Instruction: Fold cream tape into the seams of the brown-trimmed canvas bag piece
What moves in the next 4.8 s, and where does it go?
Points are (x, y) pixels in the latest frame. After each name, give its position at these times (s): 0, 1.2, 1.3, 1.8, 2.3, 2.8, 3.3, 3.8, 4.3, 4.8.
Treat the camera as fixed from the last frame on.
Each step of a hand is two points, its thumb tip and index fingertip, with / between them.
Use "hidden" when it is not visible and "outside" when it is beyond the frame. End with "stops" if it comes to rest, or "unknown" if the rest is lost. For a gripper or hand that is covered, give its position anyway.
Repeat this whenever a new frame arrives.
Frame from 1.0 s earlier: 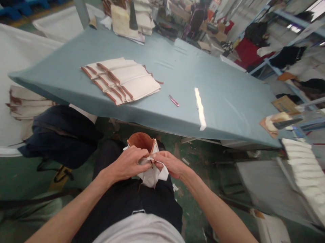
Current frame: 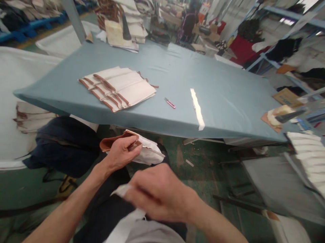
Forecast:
brown-trimmed canvas bag piece: (138, 148) (145, 174) (145, 176) (132, 174) (155, 184) (150, 184) (147, 170) (142, 171) (140, 176) (142, 179)
cream tape strip: hidden (145, 140) (144, 140) (155, 163) (172, 160) (165, 165) (178, 144) (157, 176) (158, 180) (151, 162)
left hand: (140, 144)/(132, 150) (143, 154)/(142, 177) (144, 159)/(142, 177) (140, 192)/(123, 211) unknown

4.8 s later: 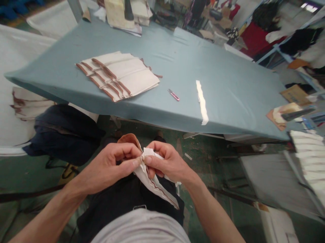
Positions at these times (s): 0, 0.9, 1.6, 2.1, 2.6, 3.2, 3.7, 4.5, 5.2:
brown-trimmed canvas bag piece: (144, 173) (143, 168) (132, 156) (133, 161) (137, 166) (135, 165) (135, 160) (139, 169) (133, 157)
cream tape strip: (153, 155) (156, 154) (147, 151) (145, 153) (149, 159) (150, 157) (144, 154) (142, 161) (156, 187)
left hand: (146, 162)/(143, 170) (145, 156)/(142, 163) (139, 153)/(140, 160) (135, 149)/(136, 159) (140, 156)/(136, 164) (139, 144)/(137, 157) (135, 149)/(134, 163) (135, 157)/(134, 171) (142, 177)/(143, 188)
right hand: (138, 160)/(147, 159) (140, 152)/(145, 155) (139, 158)/(143, 160) (137, 161)/(145, 165) (140, 165)/(146, 166) (136, 162)/(149, 162) (146, 154)/(149, 164) (133, 171)/(146, 166) (153, 195)/(152, 199)

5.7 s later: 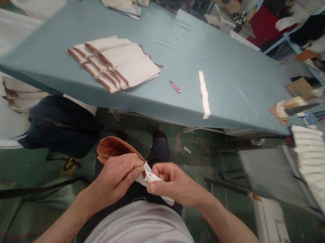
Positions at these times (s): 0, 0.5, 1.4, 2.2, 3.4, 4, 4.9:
brown-trimmed canvas bag piece: (122, 154) (120, 149) (130, 181) (130, 183) (131, 166) (125, 173) (129, 167)
cream tape strip: (155, 181) (163, 197) (152, 188) (150, 182) (135, 151) (141, 168) (146, 160)
left hand: (141, 167)/(143, 175) (128, 150)/(132, 151) (138, 160)/(132, 178) (140, 158)/(134, 177) (116, 138)/(130, 151) (109, 147)/(123, 171) (111, 133)/(129, 161)
right hand: (141, 199)/(157, 186) (155, 241)/(168, 209) (127, 174)/(143, 169) (141, 153)/(144, 165) (134, 145)/(133, 147) (134, 164)/(136, 170) (134, 153)/(136, 157)

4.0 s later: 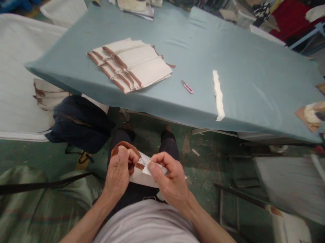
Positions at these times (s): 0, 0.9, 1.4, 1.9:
brown-trimmed canvas bag piece: (138, 172) (142, 167) (138, 159) (140, 160)
cream tape strip: (153, 169) (158, 161) (151, 157) (156, 153)
left hand: (125, 146)/(135, 170) (127, 132)/(141, 160) (110, 145)/(138, 165) (141, 145)/(146, 156)
right hand: (147, 164)/(148, 170) (147, 153)/(148, 157) (143, 154)/(142, 156) (150, 148)/(150, 155)

